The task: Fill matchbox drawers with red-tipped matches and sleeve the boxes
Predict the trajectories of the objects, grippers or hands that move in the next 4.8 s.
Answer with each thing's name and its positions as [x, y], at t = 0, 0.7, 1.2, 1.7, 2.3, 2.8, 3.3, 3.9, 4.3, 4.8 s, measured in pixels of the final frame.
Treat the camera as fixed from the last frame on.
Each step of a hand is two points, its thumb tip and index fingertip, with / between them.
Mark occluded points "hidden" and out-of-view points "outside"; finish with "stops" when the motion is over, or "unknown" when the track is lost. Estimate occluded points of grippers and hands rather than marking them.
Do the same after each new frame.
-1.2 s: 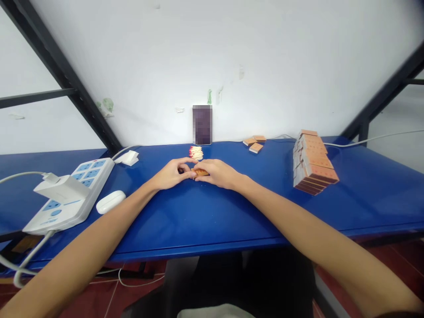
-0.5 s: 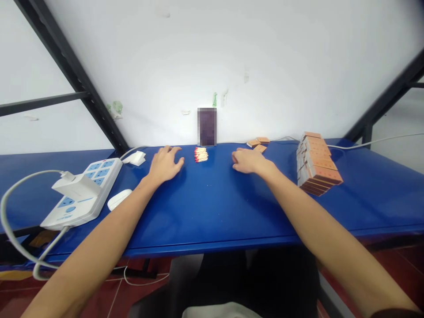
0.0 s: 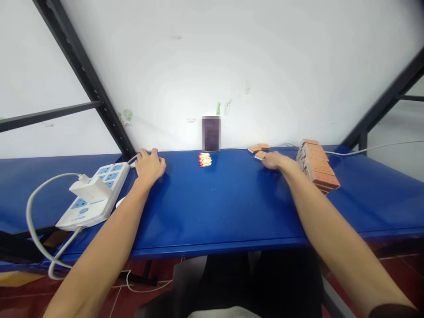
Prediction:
orange matchbox sleeve: [260, 155] [246, 159] [235, 162] stops
left hand: [161, 158]/[156, 152] [161, 158]/[161, 148] [216, 186]/[221, 173] [199, 166]/[201, 164] [196, 172]/[203, 167] [198, 172]/[203, 170] [199, 173]/[206, 173] [199, 175]/[207, 176] [200, 175]/[207, 175] [203, 176]/[204, 177]
right hand: [259, 160]/[261, 159] [227, 164]/[227, 160] [216, 172]/[209, 166] [215, 170]/[206, 166] [215, 171]/[207, 169] [215, 171]/[211, 172] [214, 169]/[207, 169] [213, 170]/[212, 172] stops

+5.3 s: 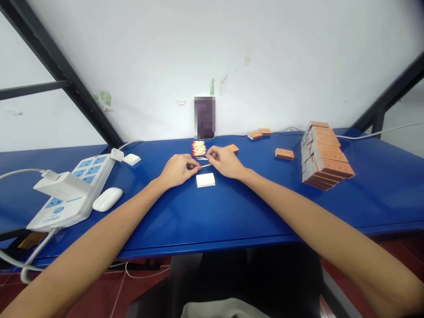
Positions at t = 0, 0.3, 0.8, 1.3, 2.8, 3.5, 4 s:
left hand: [200, 168]/[201, 169] [198, 168]/[198, 168] [190, 161]/[197, 159] [193, 163]/[198, 162] [191, 164]/[197, 158] [192, 161]/[196, 154] [193, 162]/[197, 155]
right hand: [208, 157]/[207, 159] [212, 157]/[207, 157] [208, 160]/[204, 162] [206, 159]/[204, 162] [209, 162]/[201, 164] [213, 159]/[204, 158] [206, 162]/[199, 161]

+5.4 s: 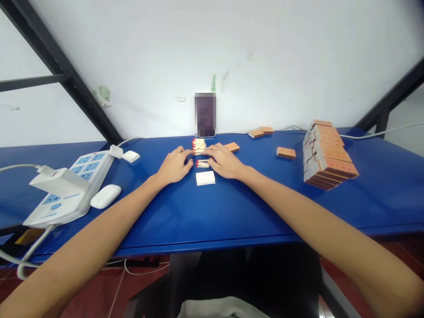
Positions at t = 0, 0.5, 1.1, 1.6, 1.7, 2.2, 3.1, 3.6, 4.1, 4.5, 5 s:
small bunch of red-tipped matches: [203, 163] [203, 163] [203, 163] [202, 162] [202, 162] [202, 161] [202, 161] [205, 162] [206, 176] [205, 179] [205, 180]
left hand: [192, 160]/[195, 154] [193, 160]/[196, 157] [193, 160]/[199, 159] [201, 164]/[199, 161] [201, 163]/[198, 162] [200, 161]/[198, 163] [201, 163]/[197, 164] [203, 165]/[200, 170] [204, 178]/[199, 181] [204, 183]/[200, 181] [204, 177]/[198, 174]
right hand: [209, 158]/[200, 156] [208, 159]/[199, 154] [207, 160]/[200, 157] [203, 164]/[200, 162] [204, 163]/[202, 163] [204, 161]/[208, 165] [204, 162]/[205, 162] [207, 163]/[211, 168] [206, 179]/[212, 182] [208, 179]/[212, 184] [212, 169]/[212, 173]

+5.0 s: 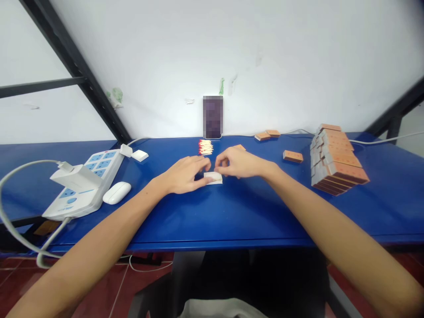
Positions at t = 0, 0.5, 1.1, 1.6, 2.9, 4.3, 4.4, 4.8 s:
left hand: [211, 177]/[205, 174] [191, 148]/[183, 156] [194, 159]/[187, 164] [196, 159]/[198, 154] [198, 163]/[198, 161] [197, 162]/[201, 162] stops
right hand: [219, 170]/[219, 174] [215, 154]/[210, 147] [209, 154]/[206, 153] [209, 154]/[207, 156] [210, 162]/[206, 162] [210, 160]/[205, 162] stops

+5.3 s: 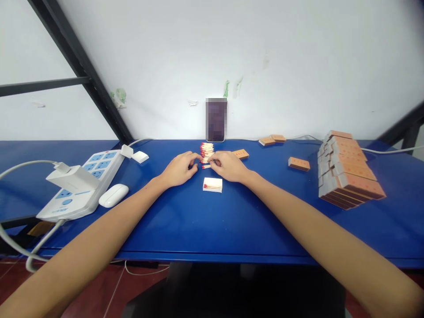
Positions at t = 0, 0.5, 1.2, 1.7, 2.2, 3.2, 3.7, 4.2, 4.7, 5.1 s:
left hand: [196, 165]/[203, 163] [197, 166]/[203, 165] [195, 167]/[203, 166] [195, 168]/[203, 165] [194, 166]/[201, 163] [194, 166]/[201, 161] [194, 167]/[201, 163] [196, 167]/[203, 164] [205, 168]/[202, 168] [205, 168]/[202, 169]

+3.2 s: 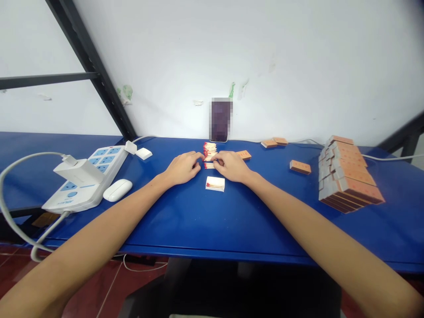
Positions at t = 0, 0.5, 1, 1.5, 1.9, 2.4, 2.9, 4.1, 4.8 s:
small bunch of red-tipped matches: [209, 166] [209, 166] [209, 166] [209, 166] [209, 165] [210, 165] [213, 171] [215, 179] [215, 179]
left hand: [198, 165]/[204, 160] [198, 165]/[204, 162] [199, 165]/[206, 163] [208, 167]/[205, 167] [209, 167]/[205, 167] [209, 167]/[204, 167] [213, 174]/[207, 177] [199, 161]/[199, 164] [199, 164]/[203, 159]
right hand: [215, 162]/[211, 163] [215, 163]/[210, 163] [215, 163]/[209, 163] [212, 165]/[207, 166] [210, 167]/[210, 170] [209, 167]/[212, 168] [213, 175]/[221, 180] [219, 159]/[216, 163] [216, 163]/[211, 162]

